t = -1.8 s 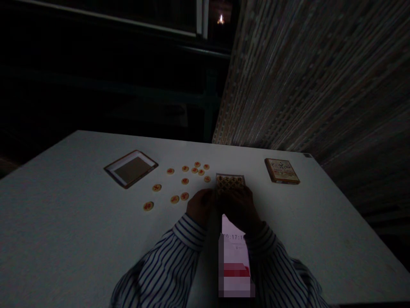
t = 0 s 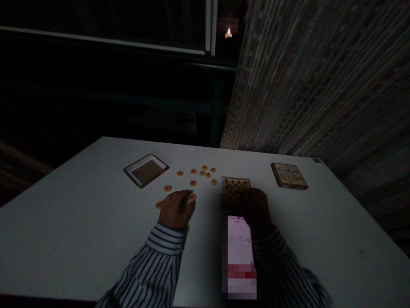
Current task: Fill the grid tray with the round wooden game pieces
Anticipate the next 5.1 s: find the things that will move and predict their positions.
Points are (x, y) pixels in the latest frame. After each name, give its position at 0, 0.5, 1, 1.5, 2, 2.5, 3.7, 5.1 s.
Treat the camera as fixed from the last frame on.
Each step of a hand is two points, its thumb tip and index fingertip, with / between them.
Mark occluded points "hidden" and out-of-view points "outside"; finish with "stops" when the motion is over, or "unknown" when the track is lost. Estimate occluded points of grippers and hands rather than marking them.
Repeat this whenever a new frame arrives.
round wooden game piece: (193, 198) (193, 197) (194, 197) (196, 195) (209, 192) (217, 198) hidden hidden
left hand: (192, 201)/(189, 192) (193, 200)/(194, 191) (194, 199)/(194, 191) (199, 198)/(196, 189) (210, 194)/(209, 185) (220, 195)/(220, 189) (223, 202)/(224, 196) (223, 199)/(223, 195)
right hand: (240, 198)/(237, 197) (236, 202)/(232, 200) (236, 202)/(231, 200) (235, 202)/(232, 200) (236, 201)/(232, 201) (236, 201)/(234, 200) (232, 200)/(226, 196) (233, 199)/(227, 197)

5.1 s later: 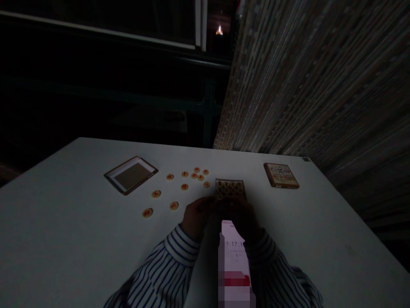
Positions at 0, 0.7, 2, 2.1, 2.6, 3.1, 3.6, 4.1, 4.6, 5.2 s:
right hand: (227, 204)/(221, 202) (220, 208)/(217, 201) (227, 193)/(224, 186) (225, 194)/(224, 190) (223, 197)/(223, 195) (223, 199)/(223, 196) (225, 198)/(225, 197) (224, 198)/(223, 197) (224, 198)/(223, 197) (232, 189)/(228, 187)

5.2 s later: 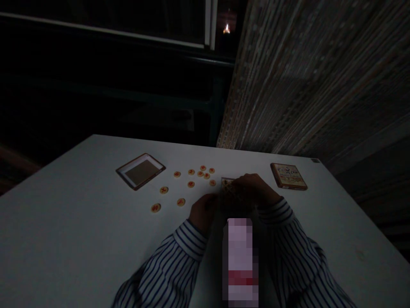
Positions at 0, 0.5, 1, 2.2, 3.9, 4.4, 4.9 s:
round wooden game piece: (212, 183) (212, 183) (212, 183) (213, 183) hidden hidden (225, 185)
left hand: (218, 201)/(219, 197) (216, 201)/(217, 196) (214, 193)/(216, 187) (214, 183)/(214, 180) (228, 195)/(228, 186) (226, 192)/(227, 187) (226, 189)/(223, 186)

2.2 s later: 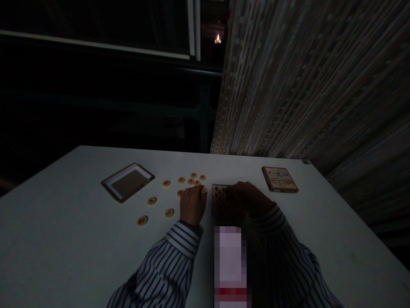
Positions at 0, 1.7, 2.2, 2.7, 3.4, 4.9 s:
round wooden game piece: (204, 191) hidden hidden (215, 193) hidden hidden
left hand: (205, 191)/(204, 188) (218, 203)/(217, 194) (215, 200)/(216, 195) stops

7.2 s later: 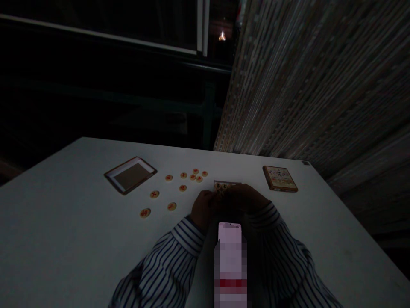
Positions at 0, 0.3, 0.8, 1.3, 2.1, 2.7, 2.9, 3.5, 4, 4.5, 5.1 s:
left hand: (219, 197)/(219, 195) (219, 198)/(219, 197) (219, 198)/(220, 195) (219, 198)/(220, 196) (214, 195)/(217, 194) (213, 194)/(215, 193) (210, 194)/(211, 191) (175, 206)/(173, 199) (173, 213)/(175, 203) stops
right hand: (226, 200)/(228, 200) (228, 200)/(230, 200) (228, 199)/(229, 198) (227, 199)/(229, 199) (231, 198)/(232, 196) (235, 193)/(235, 194) (235, 190)/(234, 192) (225, 189)/(224, 191) (205, 200)/(207, 201) (200, 208)/(198, 207) (202, 207)/(198, 202)

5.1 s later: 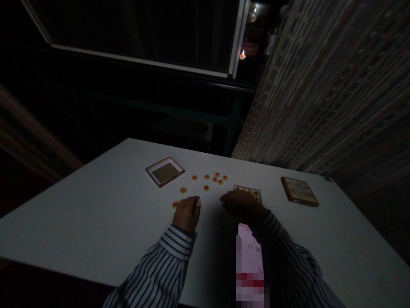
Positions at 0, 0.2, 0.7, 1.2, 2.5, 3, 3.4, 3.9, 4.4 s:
round wooden game piece: (199, 203) (199, 203) (202, 202) (205, 201) (241, 192) (241, 197) hidden hidden hidden
left hand: (199, 205)/(200, 198) (200, 205)/(200, 199) (204, 204)/(203, 198) (208, 205)/(206, 197) (243, 194)/(241, 186) (244, 198)/(243, 191) (251, 202)/(252, 195) (255, 202)/(256, 199) (251, 203)/(249, 198)
right hand: (225, 204)/(221, 201) (228, 203)/(224, 199) (237, 197)/(233, 197) (245, 195)/(239, 193) (259, 190)/(255, 190) (255, 194)/(252, 193) unknown

